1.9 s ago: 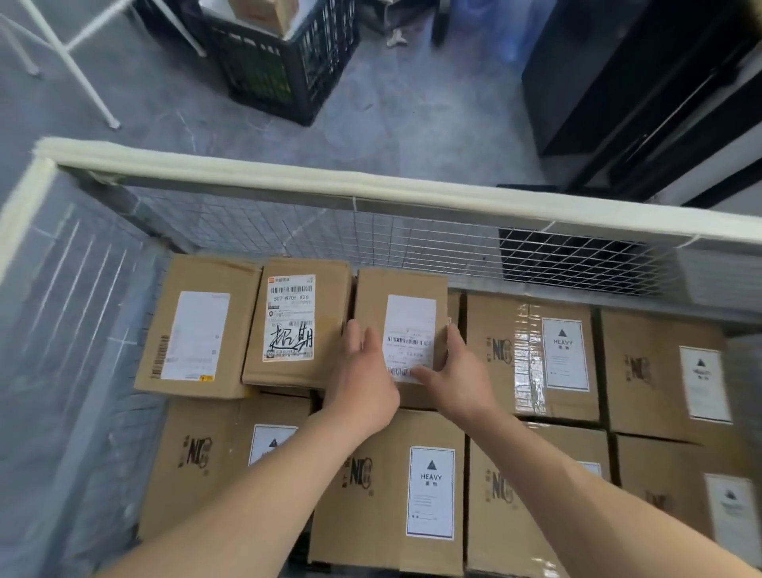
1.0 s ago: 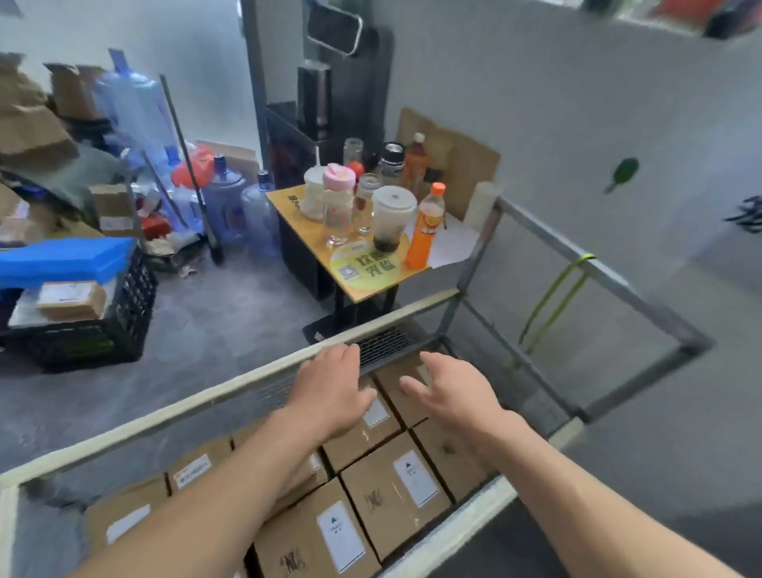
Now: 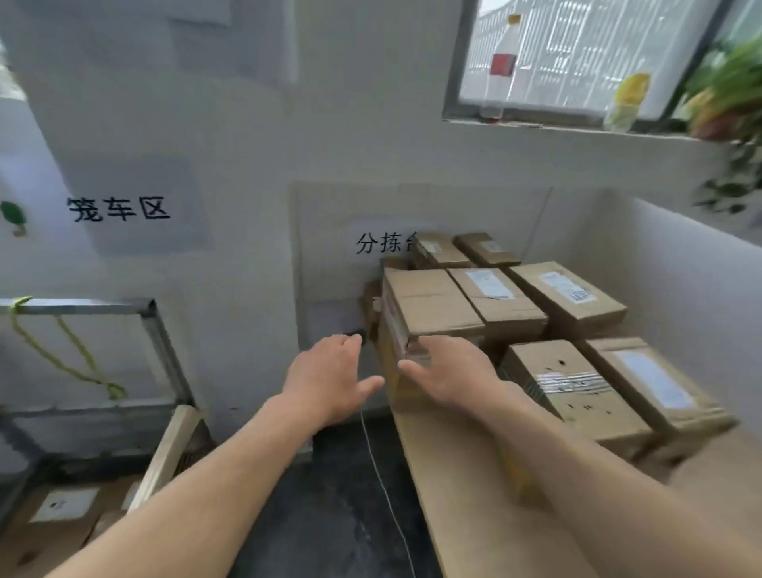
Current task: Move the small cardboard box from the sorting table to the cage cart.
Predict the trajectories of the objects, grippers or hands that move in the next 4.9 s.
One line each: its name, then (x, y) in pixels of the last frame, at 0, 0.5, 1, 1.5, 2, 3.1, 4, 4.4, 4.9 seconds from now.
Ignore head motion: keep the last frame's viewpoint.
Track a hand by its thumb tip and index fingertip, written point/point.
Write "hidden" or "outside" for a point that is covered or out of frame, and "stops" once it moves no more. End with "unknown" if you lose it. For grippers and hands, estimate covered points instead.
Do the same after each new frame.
small cardboard box with striped tape: (574, 393) (574, 393) (575, 395) (564, 405) (562, 404) (324, 402) outside outside outside
left hand: (384, 371)/(359, 328) (538, 387)/(510, 357) (569, 401)/(543, 392) (562, 391)/(547, 386) (551, 396)/(548, 390) (301, 404)/(292, 381) outside outside outside
right hand: (397, 360)/(414, 356) (563, 373)/(578, 369) (586, 386)/(598, 395) (574, 395)/(586, 399) (575, 394)/(590, 400) (329, 386)/(351, 378) outside outside outside

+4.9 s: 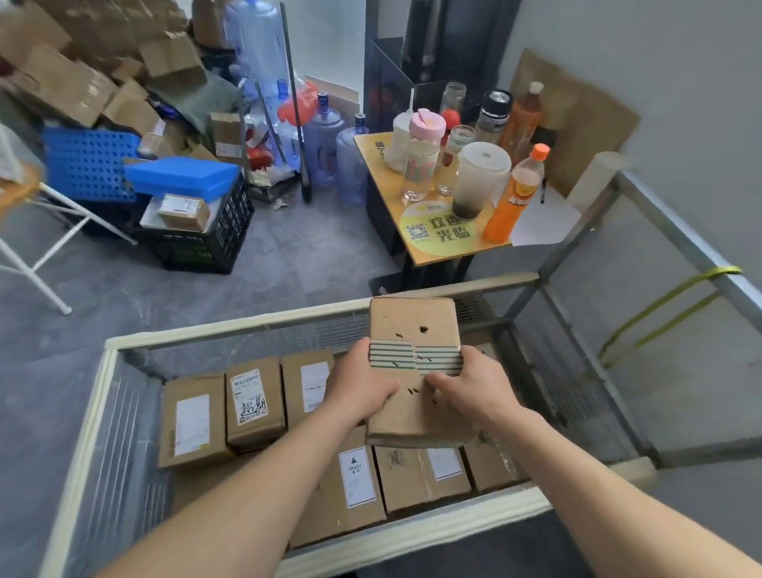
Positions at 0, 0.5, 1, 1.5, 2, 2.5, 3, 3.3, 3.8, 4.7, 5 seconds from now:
small cardboard box with striped tape: (416, 367) (395, 391) (372, 390) (367, 387) (375, 398) stops
left hand: (399, 380)/(390, 348) (377, 397)/(363, 367) (352, 392)/(346, 373) (357, 387)/(343, 368) (374, 344)/(359, 326) (521, 327)/(503, 288) outside outside outside unknown
right hand: (428, 370)/(444, 355) (401, 379)/(410, 369) (380, 388)/(385, 374) (380, 376)/(377, 362) (402, 336)/(416, 336) (553, 334)/(584, 354) outside outside outside unknown

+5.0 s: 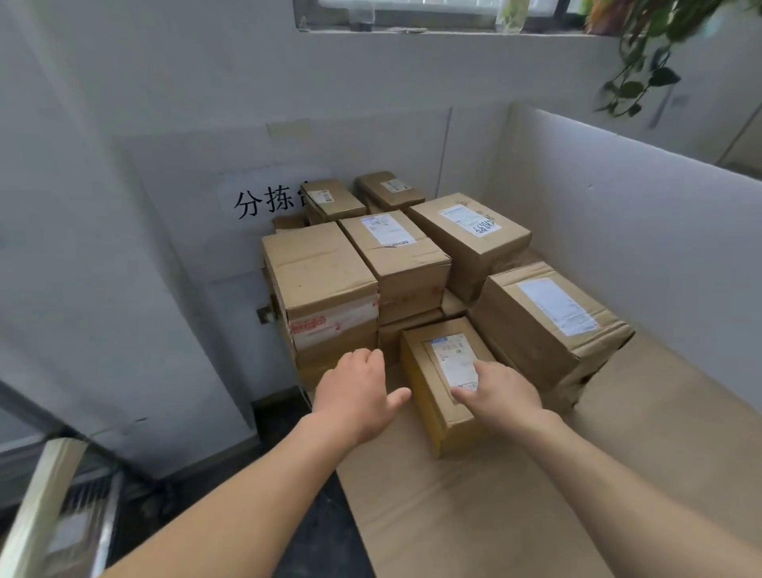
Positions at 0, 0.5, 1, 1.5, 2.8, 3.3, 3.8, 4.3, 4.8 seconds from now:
small cardboard box with blue-and-white label: (452, 375) (450, 382) (413, 424) (352, 474) outside outside outside outside outside
left hand: (409, 381)/(380, 348) (432, 401)/(401, 374) (408, 449)/(379, 403) (333, 502)/(312, 469) outside outside outside outside outside
right hand: (454, 384)/(471, 379) (455, 408)/(472, 369) (430, 444)/(451, 407) (361, 498)/(386, 475) outside outside outside outside outside

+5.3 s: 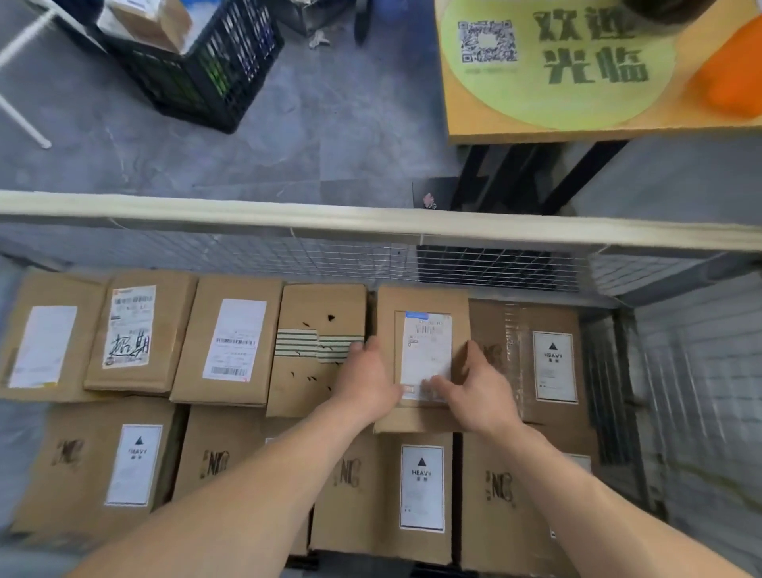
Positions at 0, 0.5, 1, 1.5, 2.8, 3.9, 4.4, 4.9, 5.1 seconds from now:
left hand: (400, 386)/(377, 341) (388, 381)/(371, 327) unknown
right hand: (431, 379)/(457, 366) (423, 382)/(439, 356) outside unknown

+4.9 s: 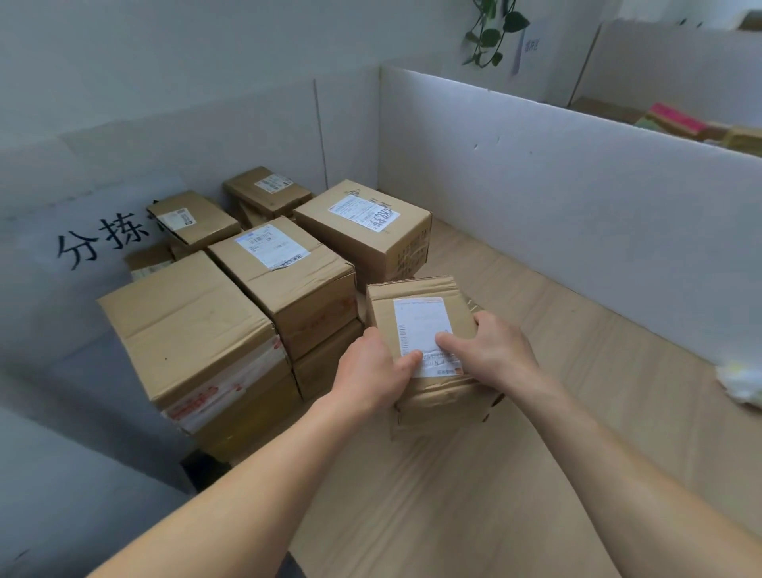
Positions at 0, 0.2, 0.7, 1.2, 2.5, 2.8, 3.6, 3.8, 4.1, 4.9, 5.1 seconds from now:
creased cardboard box with pale label: (425, 343) (386, 393) outside hidden hidden outside outside outside outside outside outside
left hand: (415, 349)/(385, 337) (380, 392)/(346, 375) outside outside unknown
right hand: (440, 335)/(460, 333) (406, 375)/(430, 368) outside outside outside outside outside outside outside outside outside

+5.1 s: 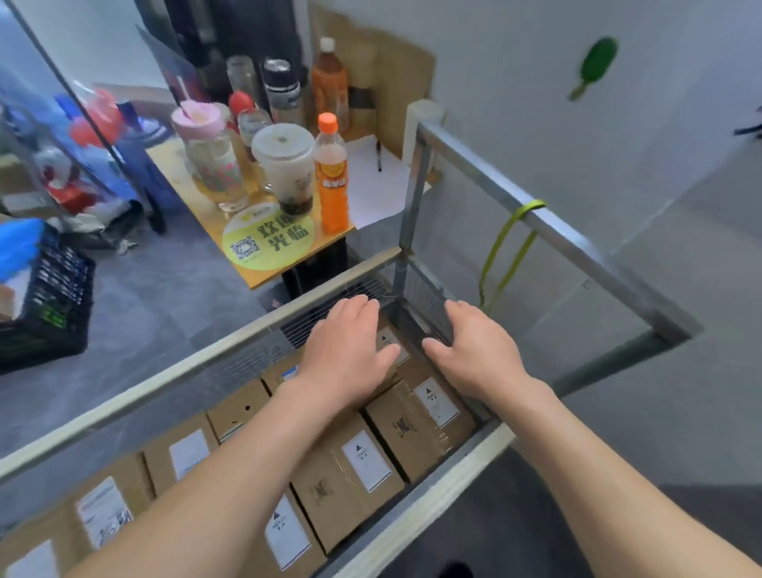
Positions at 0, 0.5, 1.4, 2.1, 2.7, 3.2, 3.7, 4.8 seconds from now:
left hand: (398, 337)/(374, 292) (668, 429)/(604, 339) outside unknown
right hand: (425, 333)/(447, 307) (694, 440)/(724, 402) unknown

